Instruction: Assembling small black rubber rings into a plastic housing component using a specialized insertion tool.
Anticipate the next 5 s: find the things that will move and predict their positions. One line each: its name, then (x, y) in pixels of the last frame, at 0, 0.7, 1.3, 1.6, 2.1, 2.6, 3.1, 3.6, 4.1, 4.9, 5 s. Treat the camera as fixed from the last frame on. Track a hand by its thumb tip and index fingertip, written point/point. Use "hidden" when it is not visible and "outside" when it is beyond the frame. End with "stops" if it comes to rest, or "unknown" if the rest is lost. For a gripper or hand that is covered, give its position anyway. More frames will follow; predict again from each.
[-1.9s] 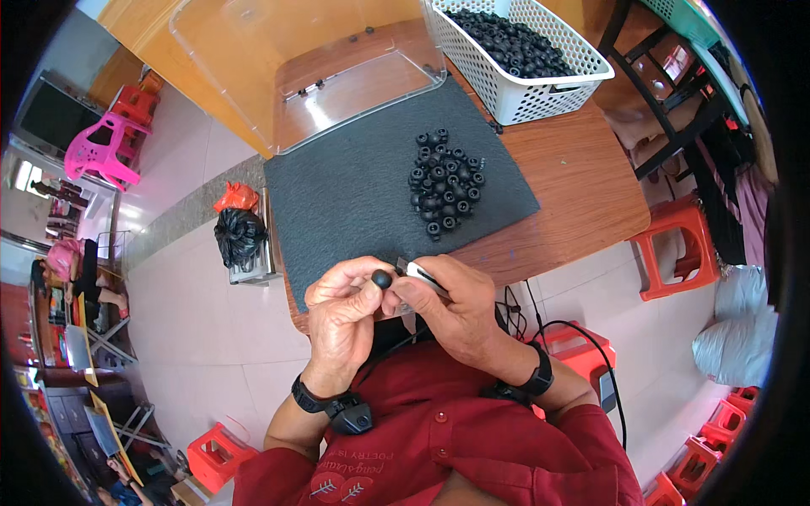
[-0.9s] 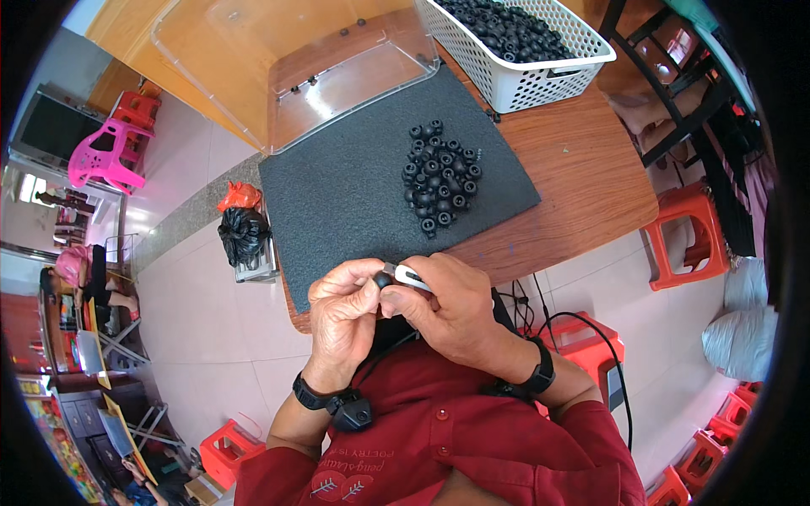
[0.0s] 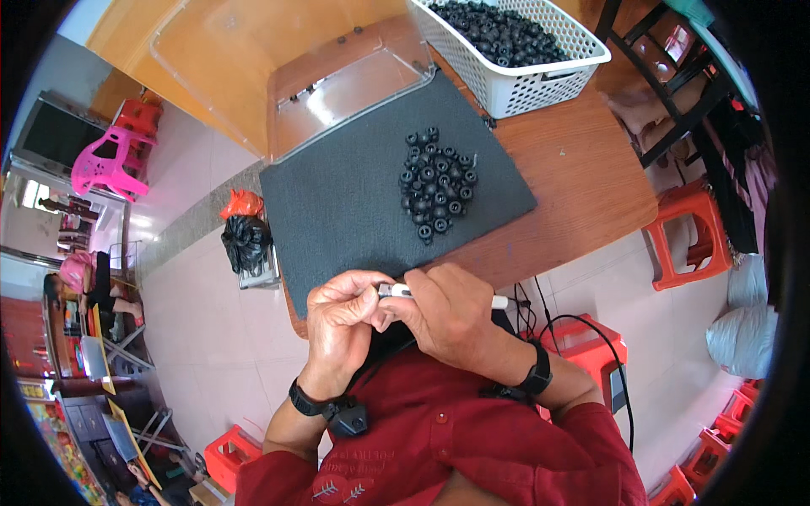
white utility knife: (405, 291) (424, 276) (425, 273) (425, 274) (428, 278) (427, 279) (427, 280) (432, 282) (431, 282) (405, 282) (406, 282)
small black rubber ring: (381, 291) (439, 65) hidden hidden hidden hidden hidden hidden hidden hidden hidden
pile of black rubber rings: (435, 182) (435, 182) (435, 182) (439, 195) (442, 179) (418, 175) (406, 162) (405, 172) stops
small black rubber ring: hidden hidden hidden hidden (351, 180) (351, 180) (351, 180) (351, 180) (342, 183) (360, 276) (366, 279)
left hand: (367, 293)/(380, 284) (422, 56)/(425, 70) (435, 144)/(445, 117) (439, 181)/(442, 147) (463, 244)/(480, 205) (436, 220)/(450, 189) (441, 234)/(453, 210) (328, 192)/(327, 175) (346, 199)/(344, 181) (360, 293)/(368, 267) (365, 296)/(369, 270)
right hand: (383, 310)/(409, 292) (406, 289)/(426, 291) (408, 285)/(428, 289) (409, 287)/(428, 287) (410, 293)/(425, 287) (411, 294)/(423, 284) (412, 297)/(423, 287) (414, 298)/(421, 287) (418, 295)/(425, 287) (391, 299)/(403, 291) (388, 300)/(403, 292)

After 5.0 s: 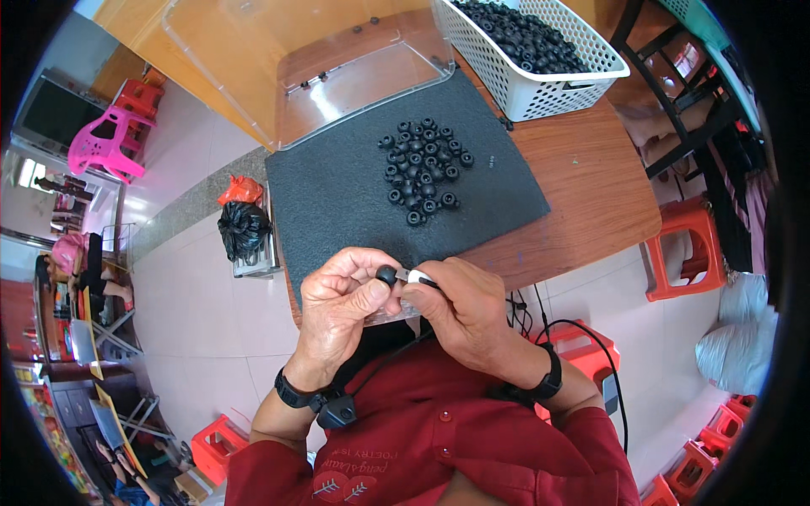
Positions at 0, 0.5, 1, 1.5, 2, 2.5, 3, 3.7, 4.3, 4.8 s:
small black rubber ring: (386, 275) (396, 283) (398, 286) (398, 291) (402, 287) (401, 286) (401, 288) (402, 288) (412, 220) hidden
left hand: (379, 291)/(383, 265) (385, 298)/(389, 274) (388, 299)/(391, 276) (388, 306)/(392, 283) (386, 298)/(396, 280) (391, 301)/(392, 278) (389, 302)/(395, 280) (386, 299)/(394, 280) (379, 218)/(386, 226) (477, 13)/(466, 16)
right hand: (403, 296)/(417, 289) (407, 292)/(426, 295) (401, 304)/(429, 293) (398, 307)/(433, 298) (403, 303)/(427, 299) (405, 298)/(420, 294) (413, 295)/(421, 290) (400, 308)/(429, 297) (415, 293)/(432, 287) (419, 289)/(441, 288)

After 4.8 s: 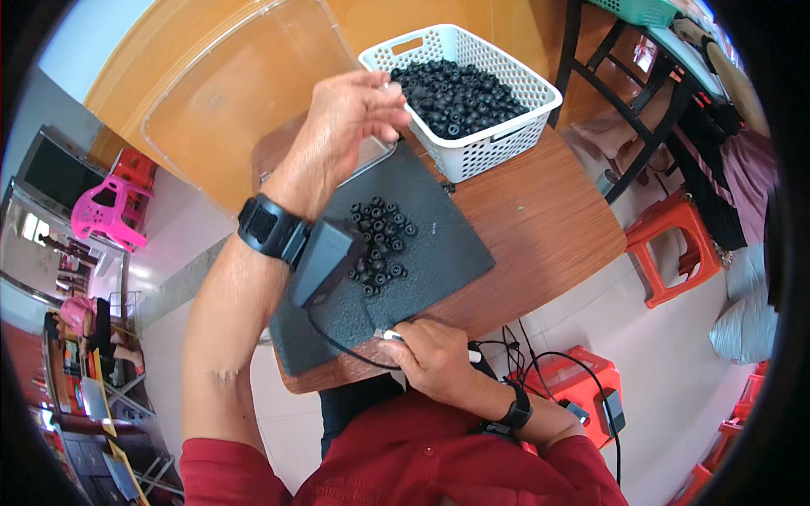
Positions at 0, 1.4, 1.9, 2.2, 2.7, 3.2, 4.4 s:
white utility knife: (394, 335) (396, 335) (397, 335) (396, 333) (377, 335) (374, 341) (377, 354)
small black rubber ring: hidden (341, 270) (346, 278) (340, 298) (348, 338) (357, 346) (360, 358)
left hand: (393, 94)/(391, 93) (341, 284)/(330, 270) (343, 291)/(333, 279) (343, 313)/(332, 299) (342, 353)/(343, 335) (349, 362)/(349, 338) (344, 368)/(355, 351)
right hand: (379, 350)/(400, 347) (385, 349)/(398, 342) (386, 348)/(400, 341) (384, 347)/(398, 341) (368, 351)/(378, 341) (365, 356)/(376, 345) (359, 374)/(380, 348)

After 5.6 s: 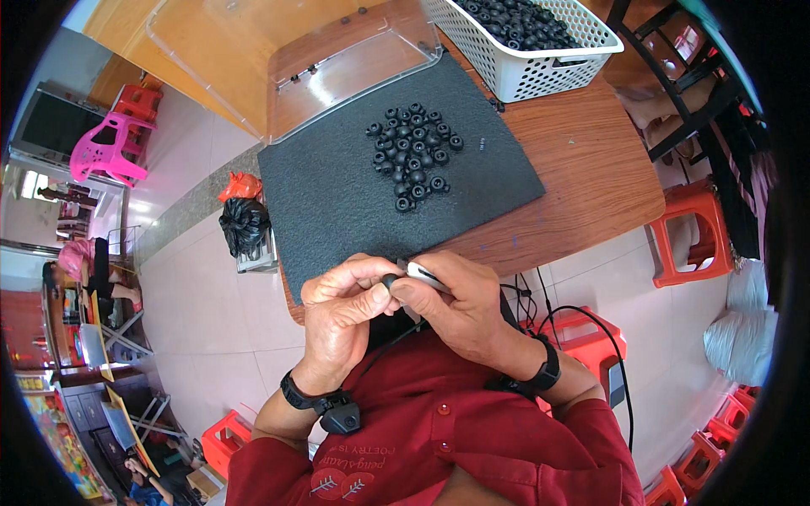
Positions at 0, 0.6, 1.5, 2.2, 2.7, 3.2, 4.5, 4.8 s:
white utility knife: (423, 275) (435, 267) (448, 254) (446, 255) (444, 256) (445, 255) (421, 262) (429, 264)
small black rubber ring: (385, 167) (385, 167) (385, 167) (385, 167) (385, 167) (383, 180) (390, 263) (396, 259)
left hand: (383, 297)/(388, 274) (377, 277)/(388, 265) (426, 44)/(420, 41) (363, 182)/(368, 157) (371, 198)/(370, 180) (376, 196)/(378, 175) (392, 281)/(392, 254) (387, 274)/(393, 256)
right hand: (394, 292)/(411, 292) (413, 280)/(422, 274) (429, 266)/(443, 263) (429, 269)/(442, 264) (427, 270)/(441, 262) (428, 269)/(441, 262) (397, 278)/(408, 270) (404, 278)/(409, 270)

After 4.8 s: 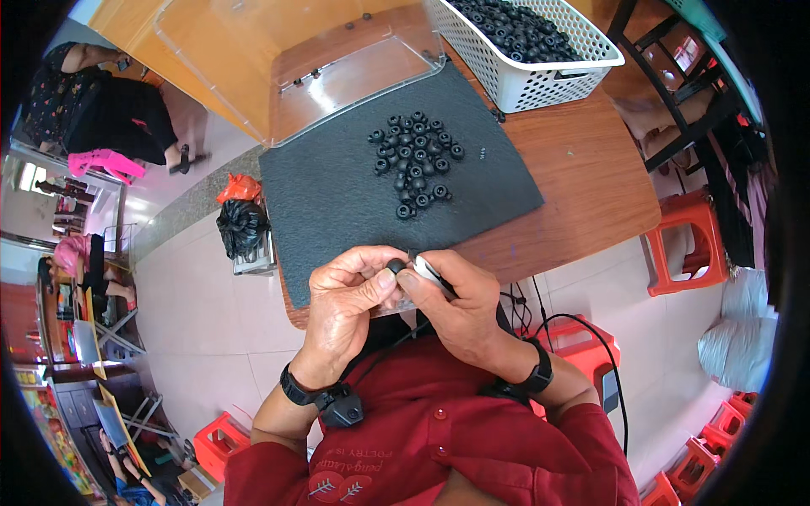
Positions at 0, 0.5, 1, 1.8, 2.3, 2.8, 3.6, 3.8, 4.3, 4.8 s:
white utility knife: (428, 271) (422, 272) (416, 266) (414, 272) (413, 278) (416, 274) (415, 276) (415, 278) (421, 272) (428, 261)
small black rubber ring: (396, 266) (385, 264) (386, 266) (388, 273) (389, 278) (383, 272) (391, 274) (391, 275) (383, 242) (486, 52)
left hand: (386, 280)/(392, 263) (383, 277)/(384, 257) (381, 281)/(378, 253) (376, 286)/(379, 265) (377, 291)/(383, 272) (370, 281)/(381, 266) (376, 287)/(384, 268) (375, 287)/(385, 270) (367, 241)/(379, 242) (474, 42)/(471, 54)
right hand: (403, 284)/(408, 277) (395, 282)/(404, 279) (404, 282)/(407, 280) (396, 288)/(410, 288) (391, 297)/(419, 292) (393, 294)/(415, 292) (390, 295)/(420, 288) (390, 295)/(421, 288) (400, 286)/(426, 284) (410, 276)/(440, 278)

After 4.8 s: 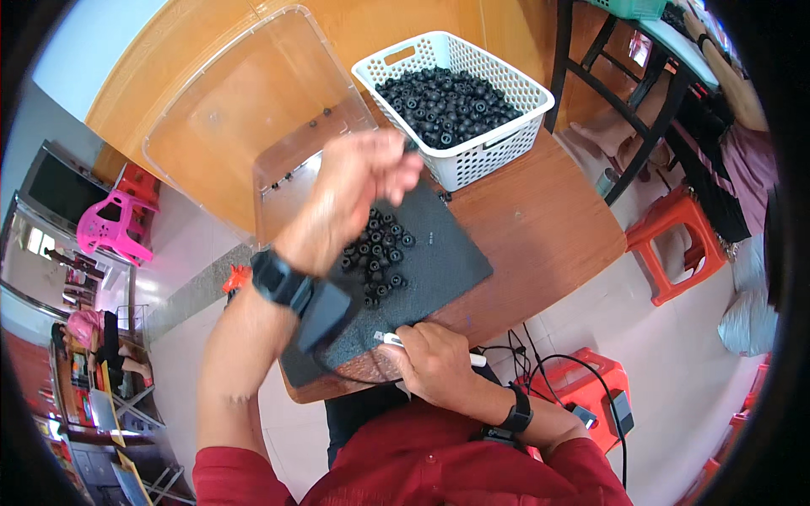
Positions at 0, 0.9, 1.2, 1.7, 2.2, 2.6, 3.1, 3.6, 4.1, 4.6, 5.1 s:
white utility knife: (394, 339) (395, 339) (395, 339) (396, 337) (379, 345) (374, 348) (374, 352) (373, 357) (371, 362) (384, 353) (386, 355)
small black rubber ring: hidden (353, 239) (348, 236) (333, 298) (346, 344) (353, 351) (357, 355) (357, 360) (357, 360) (358, 360) (359, 367)
left hand: (396, 141)/(401, 148) (335, 241)/(334, 228) (343, 246)/(340, 234) (329, 304)/(331, 296) (336, 356)/(343, 338) (344, 364)/(350, 344) (345, 365)/(352, 349) (347, 371)/(353, 354) (346, 370)/(357, 356) (349, 372)/(356, 355) (348, 378)/(359, 361)
right hand: (380, 354)/(406, 352) (385, 354)/(402, 350) (387, 353)/(401, 347) (384, 351)/(402, 348) (365, 358)/(381, 355) (359, 362)/(380, 362) (357, 371)/(384, 364) (358, 374)/(383, 362) (359, 375)/(383, 369) (361, 368)/(375, 364) (367, 367)/(376, 371)

